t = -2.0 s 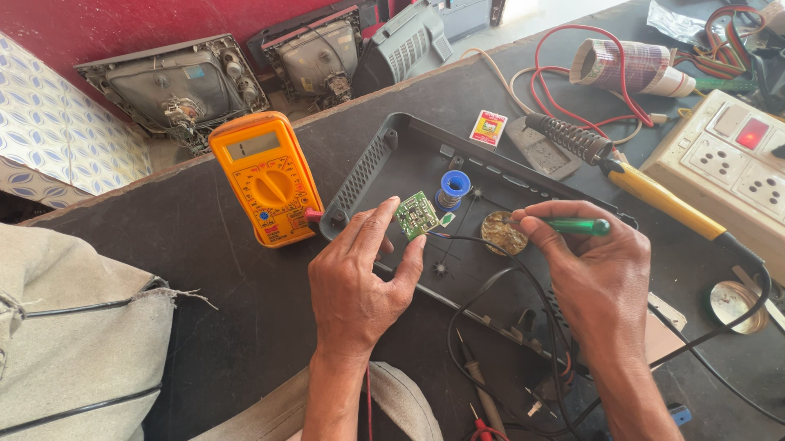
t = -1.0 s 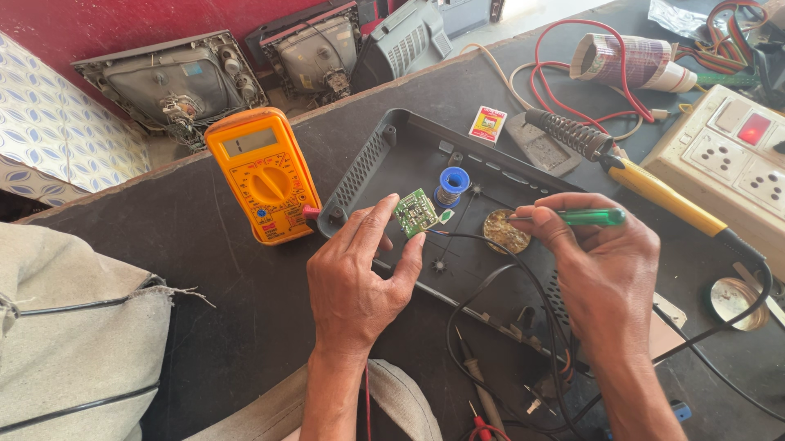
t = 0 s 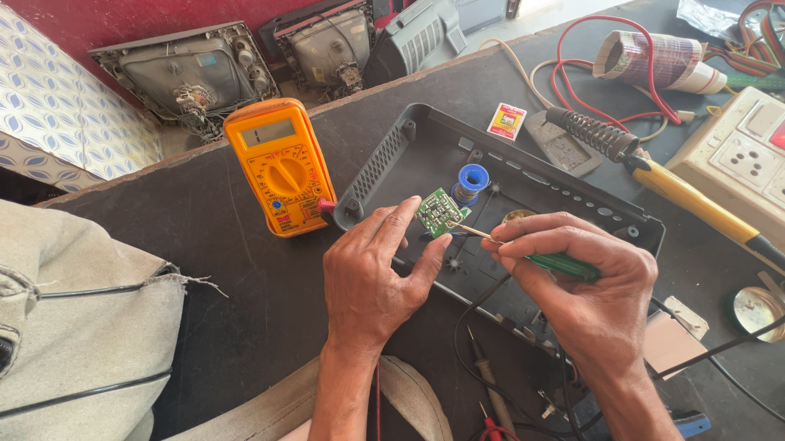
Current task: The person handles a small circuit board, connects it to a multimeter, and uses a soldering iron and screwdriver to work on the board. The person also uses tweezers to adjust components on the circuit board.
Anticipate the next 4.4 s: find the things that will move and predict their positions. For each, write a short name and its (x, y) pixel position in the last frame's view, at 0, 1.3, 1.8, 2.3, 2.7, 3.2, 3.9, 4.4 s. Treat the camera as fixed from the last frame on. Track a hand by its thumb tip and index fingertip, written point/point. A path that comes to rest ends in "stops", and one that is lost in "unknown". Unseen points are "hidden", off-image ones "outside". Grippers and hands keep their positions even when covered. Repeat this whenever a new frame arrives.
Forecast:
green-handled screwdriver: (534, 256) (530, 253) (529, 247) (516, 245) (517, 244) (521, 239) (520, 230) (526, 243)
right hand: (506, 260)/(500, 250) (510, 257)/(500, 248) (509, 251)/(502, 237) (501, 250)/(494, 232) (501, 248)/(494, 232) (499, 241)/(497, 217) (506, 231)/(506, 213) (509, 244)/(506, 224)

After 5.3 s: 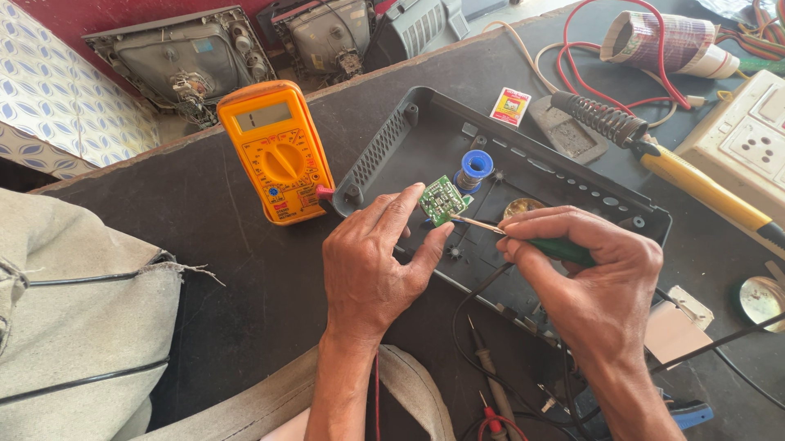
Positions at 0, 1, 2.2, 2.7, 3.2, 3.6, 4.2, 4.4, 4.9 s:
small green circuit board: (443, 201) (443, 201) (445, 199) (455, 211) (461, 210) (457, 214) (455, 213) (453, 211) (449, 207)
green-handled screwdriver: (530, 241) (516, 240) (600, 250) (594, 260) stops
yellow-handled soldering iron: (669, 167) (669, 167) (669, 167) (684, 168) (700, 243) (691, 250) (682, 249) (683, 249) (746, 263)
right hand: (518, 245)/(509, 224) (495, 244)/(490, 221) (592, 259)/(596, 229) (763, 186)/(747, 176) outside outside/(780, 269) outside/(759, 267) outside/(763, 272) outside

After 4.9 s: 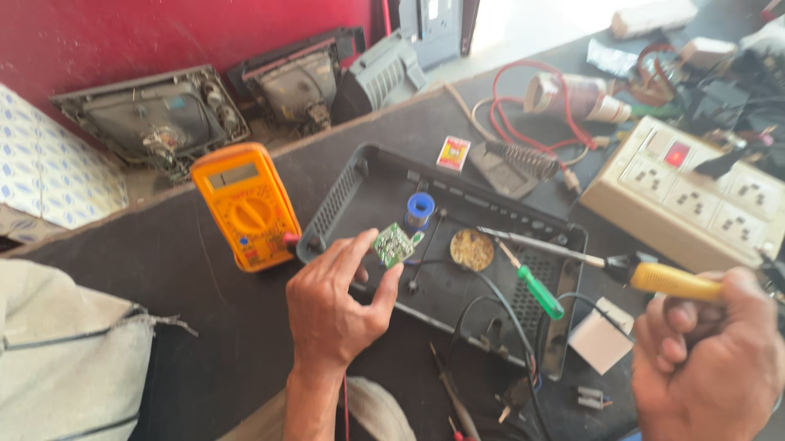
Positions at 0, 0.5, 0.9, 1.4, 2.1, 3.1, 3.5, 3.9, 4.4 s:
small green circuit board: (392, 245) (400, 234) (404, 232) (398, 233) (399, 241) (450, 158) stops
yellow-handled soldering iron: (648, 276) hidden hidden hidden (657, 329) (600, 300) (632, 290) (612, 368) outside
metal tweezers: (719, 307) (719, 307) (719, 307) (719, 307) (719, 307) (719, 307) (719, 307) (719, 307) (682, 302)
left hand: (396, 266)/(376, 232) (395, 263)/(375, 229) (398, 262)/(377, 226) (397, 263)/(374, 227) (397, 272)/(374, 235) (357, 210)/(339, 190) outside/(752, 349) (654, 372)/(660, 399) outside
right hand: (743, 283)/(707, 292) (774, 296)/(735, 319) outside/(750, 349) (736, 311)/(725, 377) (661, 318)/(681, 363) (640, 322)/(619, 337) (718, 333)/(659, 338) outside outside

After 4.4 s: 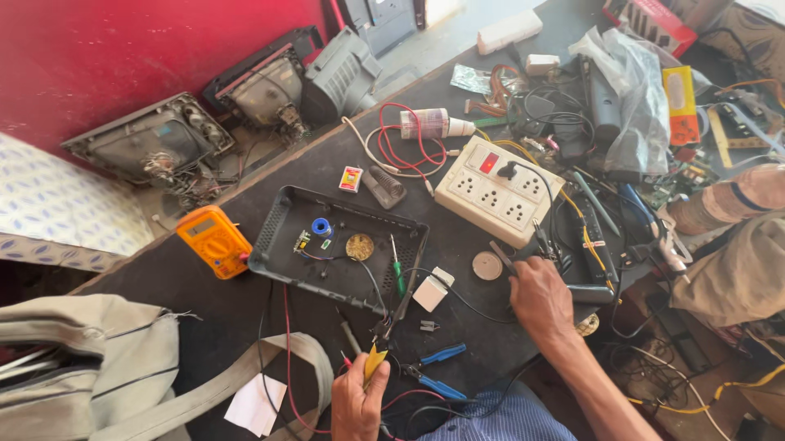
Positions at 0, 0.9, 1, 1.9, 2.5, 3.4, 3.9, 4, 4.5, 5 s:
yellow-handled soldering iron: (375, 352) (373, 370) (373, 370) (370, 379) (369, 363) stops
metal tweezers: (504, 257) (521, 247) (527, 247) (495, 329) (505, 308) (478, 304) (476, 306) (476, 303) (473, 307) (470, 313)
left hand: (384, 356)/(377, 358) (372, 374)/(374, 393) (372, 375)/(375, 395) (374, 390)/(374, 379) (374, 367)/(368, 357) (368, 366)/(375, 357) stops
right hand: (512, 278)/(516, 268) (518, 266)/(518, 248) (514, 265)/(515, 254) (489, 325)/(477, 322) (477, 305)/(470, 303) (443, 304)/(439, 303) (445, 305)/(440, 302) (447, 304)/(443, 300) (445, 306)/(440, 304) (442, 309)/(438, 306)

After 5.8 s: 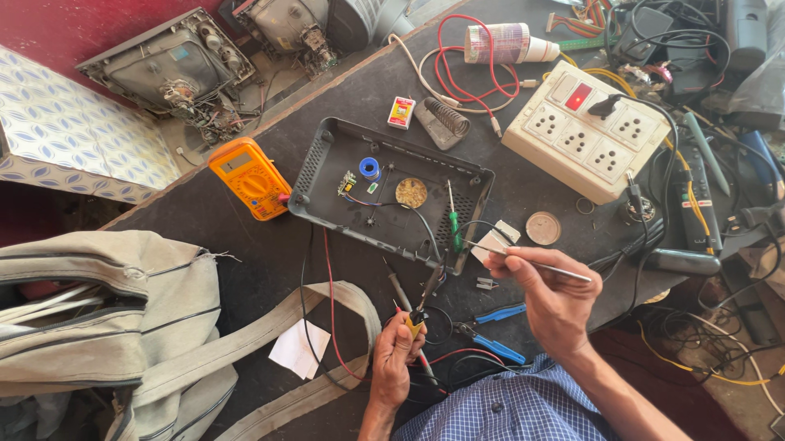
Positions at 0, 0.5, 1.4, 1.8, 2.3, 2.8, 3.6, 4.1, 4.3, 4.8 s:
metal tweezers: (527, 261) (501, 278) (495, 272) (497, 272) (493, 277) (517, 246) (502, 272) (503, 260) (502, 256) (504, 262)
left hand: (401, 325)/(422, 332) (398, 324)/(423, 341) (402, 322)/(424, 357) (405, 322)/(422, 359) (401, 323)/(419, 359) (404, 321)/(422, 359) (404, 319)/(423, 356) (405, 317)/(424, 354) (404, 308)/(426, 340) (419, 317)/(435, 333)
right hand: (517, 262)/(512, 251) (488, 279)/(485, 267) (497, 283)/(496, 269) (505, 286)/(499, 268) (496, 286)/(495, 272) (522, 255)/(523, 242) (503, 279)/(499, 268) (499, 264)/(500, 252) stops

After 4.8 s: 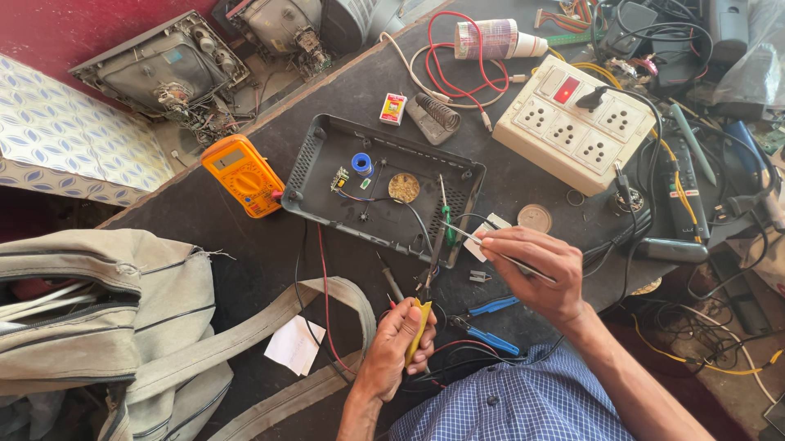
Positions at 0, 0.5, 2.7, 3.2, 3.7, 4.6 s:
yellow-handled soldering iron: (422, 306) (423, 304) hidden hidden (414, 292) (409, 307)
metal tweezers: (497, 251) (518, 247) (486, 220) stops
slim grey-green file: (694, 145) (694, 145) (694, 145) (704, 136) (716, 118) (724, 114)
right hand: (488, 250)/(489, 240) (493, 239)/(491, 228) (768, 188)/(778, 176) (770, 164)/(773, 153) (777, 130)/(779, 119) (755, 92)/(753, 89)

